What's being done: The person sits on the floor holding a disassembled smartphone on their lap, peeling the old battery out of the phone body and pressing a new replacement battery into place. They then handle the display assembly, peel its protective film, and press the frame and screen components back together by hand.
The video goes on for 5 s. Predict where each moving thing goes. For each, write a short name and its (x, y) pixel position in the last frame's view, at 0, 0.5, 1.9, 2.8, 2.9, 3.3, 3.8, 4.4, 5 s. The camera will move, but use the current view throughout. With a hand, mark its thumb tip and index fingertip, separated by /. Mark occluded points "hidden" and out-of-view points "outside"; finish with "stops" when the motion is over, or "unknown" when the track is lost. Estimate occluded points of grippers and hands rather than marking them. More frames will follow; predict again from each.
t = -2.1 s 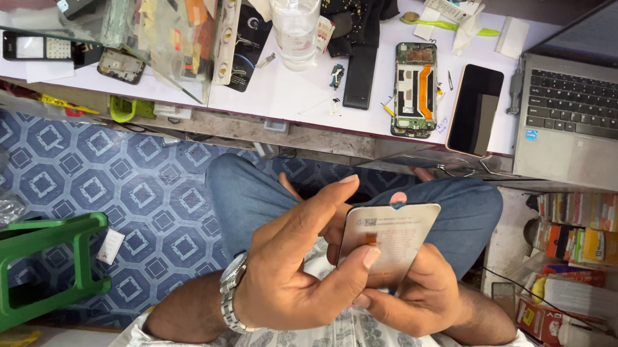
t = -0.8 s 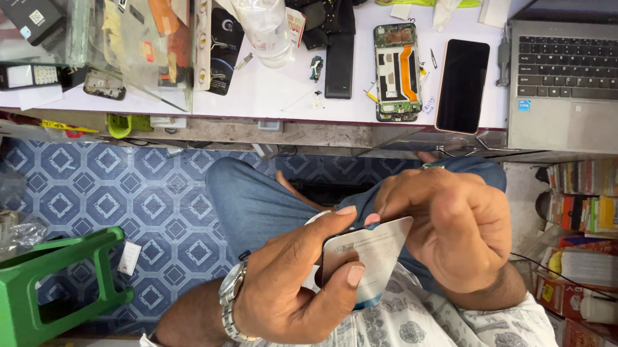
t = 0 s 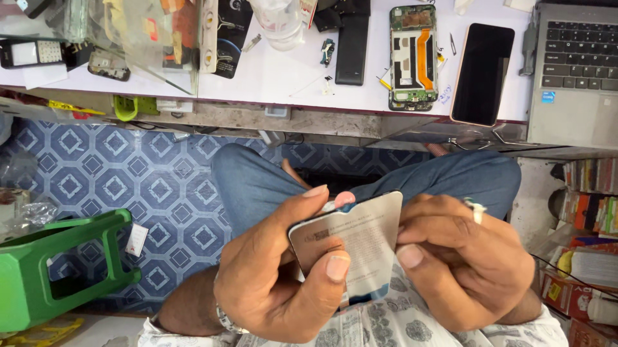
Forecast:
phone display panel with silver back and orange flex cable: (351, 249) (359, 248) (380, 240) (377, 241) (376, 240) (375, 228) (379, 194) (403, 154) (370, 180)
left hand: (338, 258)/(311, 193) (354, 260)/(320, 227) (343, 262)/(337, 217) (337, 270)/(350, 235) (338, 263)/(350, 234) (340, 255)/(348, 229) (364, 252)/(352, 243) (377, 267)/(367, 261) (339, 225)/(335, 217)
right hand: (412, 247)/(408, 235) (402, 213)/(409, 208) (372, 285)/(362, 243) (383, 292)/(368, 245) (384, 291)/(374, 265) (388, 273)/(374, 248) (392, 235)/(387, 217) (411, 196)/(396, 186) (359, 199)/(361, 186)

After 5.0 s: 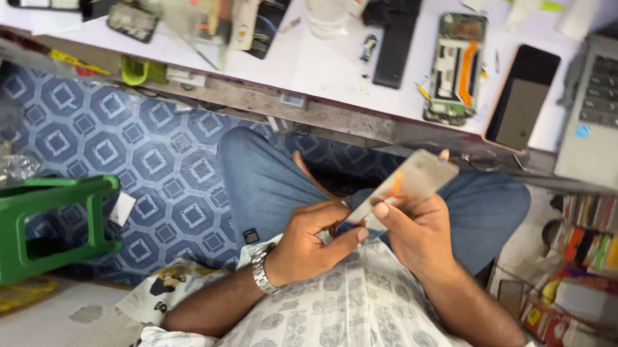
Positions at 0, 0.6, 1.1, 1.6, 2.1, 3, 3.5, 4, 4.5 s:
phone display panel with silver back and orange flex cable: (401, 191) (317, 213) (469, 122) (542, 159) (481, 189) (452, 171) (457, 209) (449, 206) (437, 192)
white packaging sleeve with diamond logo: hidden hidden hidden hidden hidden outside outside (150, 31) (286, 245)
left hand: (364, 234)/(359, 224) (289, 196)/(288, 202) (278, 182)/(292, 185) (291, 196)/(289, 197) unknown
right hand: (384, 208)/(388, 196) (341, 216)/(337, 211) (480, 150)/(482, 131) (547, 191)/(546, 177) (500, 226)/(493, 212) (469, 187)/(458, 178) (471, 224)/(461, 212) (463, 221)/(451, 208) (458, 209)/(450, 197)

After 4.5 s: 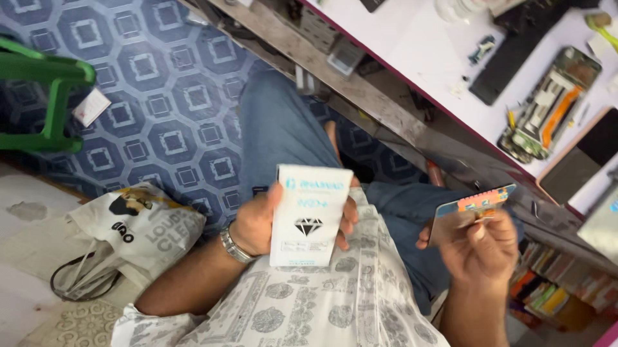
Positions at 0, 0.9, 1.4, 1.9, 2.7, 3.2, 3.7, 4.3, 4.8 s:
phone display panel with silver back and orange flex cable: (467, 212) (486, 327) (452, 307) (376, 191) hidden hidden hidden hidden hidden
white packaging sleeve with diamond logo: (309, 217) (380, 284) (379, 284) (348, 228) (358, 206) outside hidden hidden hidden
phone midframe with green boards and orange ribbon: (550, 106) (550, 106) (550, 106) (550, 106) (550, 106) (550, 106) (550, 106) (549, 112) (544, 153)
left hand: (275, 198)/(349, 186) outside/(413, 291) outside/(423, 286) (360, 234)/(400, 218) (342, 219)/(343, 213) (326, 173)/(331, 177) (302, 183)/(308, 184) (341, 182)/(343, 185) (339, 191)/(346, 182)
right hand: (482, 235)/(480, 222) outside/(540, 316) outside/(466, 313) (426, 202)/(414, 157) (407, 211)/(400, 199) outside unknown

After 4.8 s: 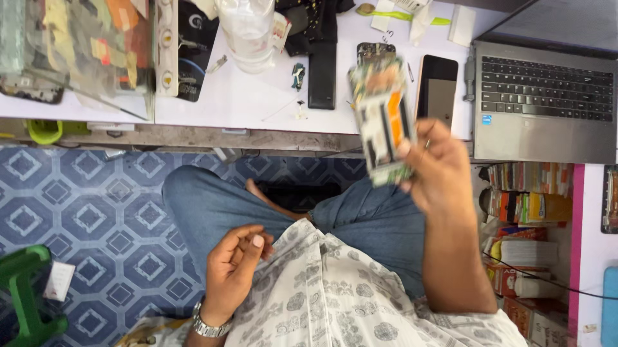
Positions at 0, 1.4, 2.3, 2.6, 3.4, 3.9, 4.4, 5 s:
phone midframe with green boards and orange ribbon: (384, 120) (311, 215) (285, 276) (305, 279) (286, 230) (295, 224) (292, 230) (292, 258)
left hand: (260, 240)/(265, 228) (301, 242)/(307, 203) (237, 264)/(314, 231) (266, 268)/(322, 242) (236, 220)/(307, 203) (236, 224)/(310, 203) (223, 246)/(303, 204) (221, 296)/(311, 243)
right hand: (399, 144)/(402, 134) (344, 256)/(329, 232) (353, 275)/(348, 271) (348, 342)/(342, 241) outside/(278, 312) outside (357, 319)/(357, 324) (340, 303)/(352, 275)

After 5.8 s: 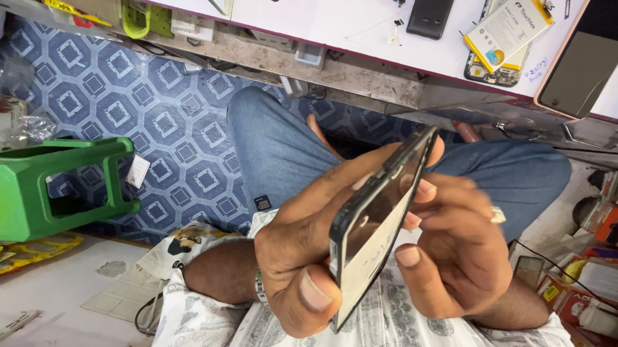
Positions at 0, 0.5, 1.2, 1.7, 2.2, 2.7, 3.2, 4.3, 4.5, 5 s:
phone midframe with green boards and orange ribbon: (377, 229) (378, 239) (269, 193) (255, 196) (272, 183) (287, 192) (304, 186) (371, 194) (366, 201) (379, 217)
small thin metal blade: (567, 9) (567, 9) (567, 9) (567, 9) (567, 9) (567, 9) hidden (441, 226) (420, 220) (416, 208)
left hand: (304, 279)/(396, 193) outside/(355, 204) (230, 176)/(288, 145) (226, 174)/(271, 156) (248, 156)/(290, 144) (262, 163)/(304, 150) (282, 157)/(323, 149) (328, 164)/(401, 154) (329, 176)/(398, 162) (337, 193)/(398, 176)
right hand: (402, 245)/(424, 216) (411, 256)/(395, 259) (372, 161)/(370, 152) (298, 108)/(304, 70) (429, 133)/(427, 128) (553, 54)/(570, 22) (511, 115)/(525, 95) (464, 219)/(474, 215) (430, 226)/(445, 210) (426, 205)/(437, 195)

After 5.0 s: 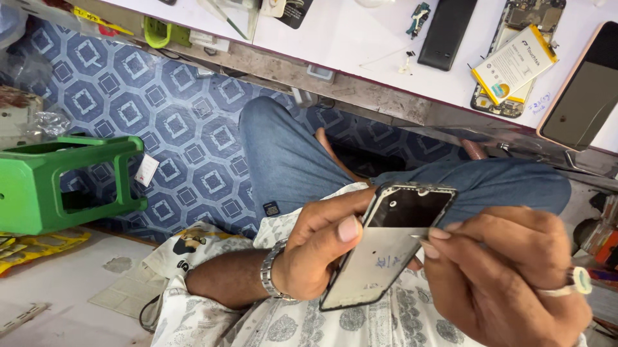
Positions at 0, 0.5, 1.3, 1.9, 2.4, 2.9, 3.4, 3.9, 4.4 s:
phone midframe with green boards and orange ribbon: (386, 246) (396, 275) (402, 287) (416, 293) (410, 289) (405, 273) stops
small thin metal blade: (420, 237) (421, 232) (427, 236) (436, 242) (406, 266) (401, 264) (402, 264) (403, 260) (403, 256)
left hand: (349, 224)/(404, 207) (373, 254)/(416, 229) (383, 268)/(418, 237) (393, 283)/(433, 240) (383, 299)/(420, 229) (381, 313)/(408, 227) (388, 316)/(412, 232) stops
right hand: (429, 236)/(440, 231) (433, 231)/(453, 229) (440, 227)/(460, 233) (440, 232)/(467, 238) (410, 258)/(436, 254) (404, 257)/(431, 253) (407, 257)/(430, 256) (411, 253)/(430, 254) (410, 248)/(427, 250)

